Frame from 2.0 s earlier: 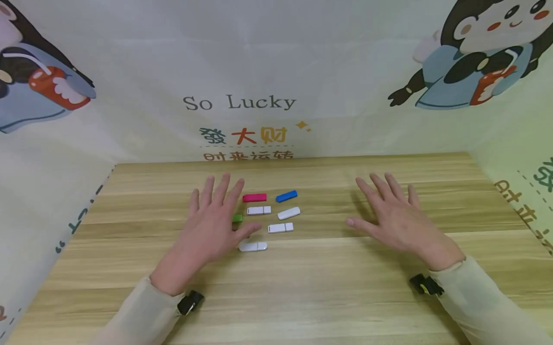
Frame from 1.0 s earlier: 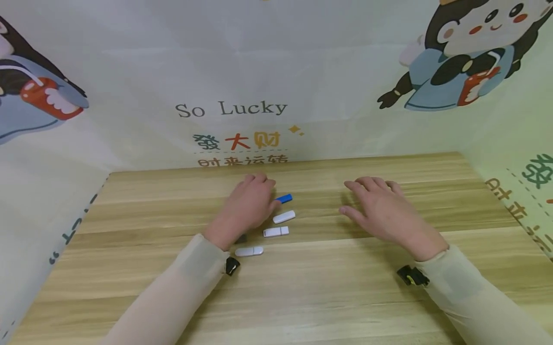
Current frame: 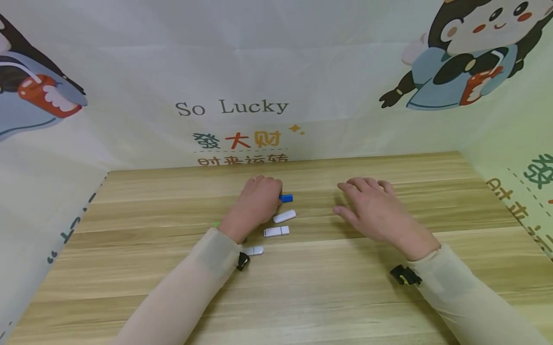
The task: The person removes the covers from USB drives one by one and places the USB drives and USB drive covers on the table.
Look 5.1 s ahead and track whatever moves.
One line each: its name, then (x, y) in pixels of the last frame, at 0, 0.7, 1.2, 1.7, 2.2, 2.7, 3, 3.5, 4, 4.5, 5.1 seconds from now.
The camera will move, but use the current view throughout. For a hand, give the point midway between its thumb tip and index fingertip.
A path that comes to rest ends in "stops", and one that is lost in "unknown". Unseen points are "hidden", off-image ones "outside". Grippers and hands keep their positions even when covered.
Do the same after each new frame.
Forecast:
blue USB drive: (283, 198) (284, 198) (288, 200) (292, 206) (296, 212) (299, 216) stops
blue USB cap: (289, 198) (290, 197) (295, 199) (302, 204) (306, 211) (309, 215) stops
left hand: (273, 199) (273, 198) (277, 200) (282, 205) (285, 210) (289, 214) (290, 214) (292, 215) stops
right hand: (326, 195) (321, 196) (311, 195) (302, 200) (296, 208) (298, 212) (298, 214) stops

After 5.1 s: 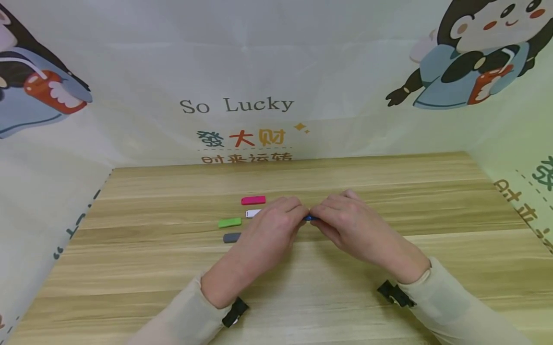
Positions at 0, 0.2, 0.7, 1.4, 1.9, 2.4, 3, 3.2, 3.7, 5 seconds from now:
blue USB cap: (313, 218) (313, 218) (315, 217) (319, 214) (322, 211) (332, 198) (340, 180) (338, 179) (336, 182) (337, 184)
right hand: (301, 217) (301, 217) (302, 216) (305, 214) (308, 210) (320, 198) (329, 181) stops

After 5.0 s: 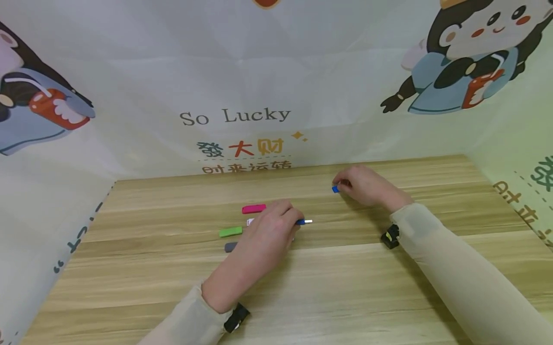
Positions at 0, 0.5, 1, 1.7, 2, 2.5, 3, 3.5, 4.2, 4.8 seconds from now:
blue USB drive: (302, 222) (303, 220) (307, 201) (315, 179) (322, 176) (325, 181) stops
left hand: (293, 220) (294, 217) (298, 200) (304, 179) (309, 177) (313, 179) (314, 179) (315, 180) (304, 175) (290, 195)
right hand: (325, 185) (331, 187) (336, 197) (339, 208) (339, 210) (339, 211) (338, 212) (338, 212) (335, 213) (330, 215)

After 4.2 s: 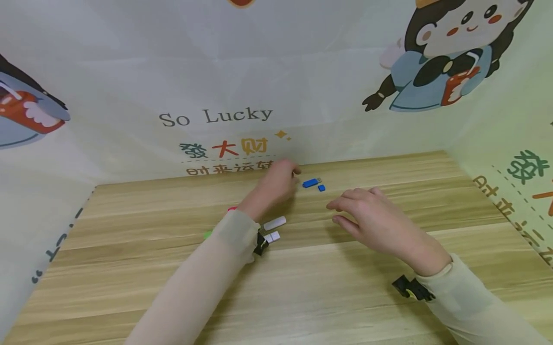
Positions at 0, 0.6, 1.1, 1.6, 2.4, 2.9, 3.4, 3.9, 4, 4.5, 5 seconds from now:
white USB drive: (272, 224) (272, 224) (276, 223) (275, 222) (275, 216) (279, 213) (283, 212) (285, 214) stops
white USB cap: (283, 220) (283, 220) (283, 219) (282, 220) (285, 215) (290, 211) (294, 210) (295, 212) stops
left hand: (290, 175) (276, 195) (270, 219) (270, 221) (273, 216) (277, 211) (280, 211) (282, 213) stops
right hand: (320, 212) (315, 214) (311, 214) (308, 216) (295, 211) (285, 210) (284, 213) stops

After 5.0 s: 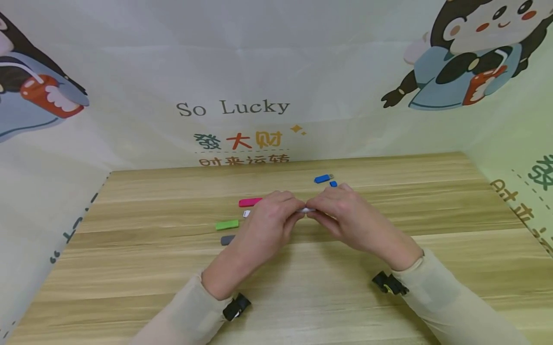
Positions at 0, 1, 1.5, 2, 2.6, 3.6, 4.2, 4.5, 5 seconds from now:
white USB drive: (304, 210) (300, 208) (300, 207) (300, 206) (313, 196) (335, 189) stops
white USB cap: (310, 210) (313, 209) (319, 203) (331, 204) (346, 209) (357, 214) stops
left hand: (298, 208) (295, 208) (293, 206) (293, 206) (305, 195) (324, 188) stops
right hand: (298, 211) (300, 210) (306, 205) (319, 206) (332, 210) (343, 214) stops

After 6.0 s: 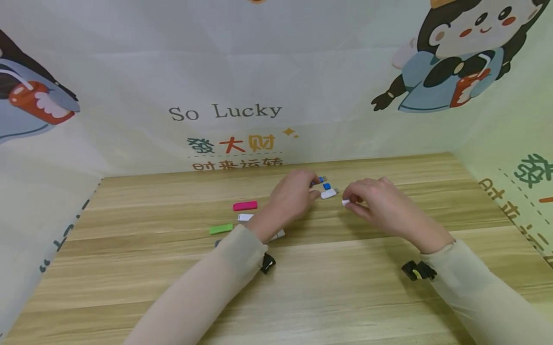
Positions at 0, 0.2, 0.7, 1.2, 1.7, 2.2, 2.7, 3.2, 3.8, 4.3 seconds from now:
left hand: (310, 187) (306, 189) (289, 196) (265, 201) (253, 202) (249, 200) (245, 197) (242, 193) stops
right hand: (333, 202) (334, 200) (333, 196) (330, 197) (330, 194) (329, 194) (330, 193) (328, 189) (324, 193) (321, 201)

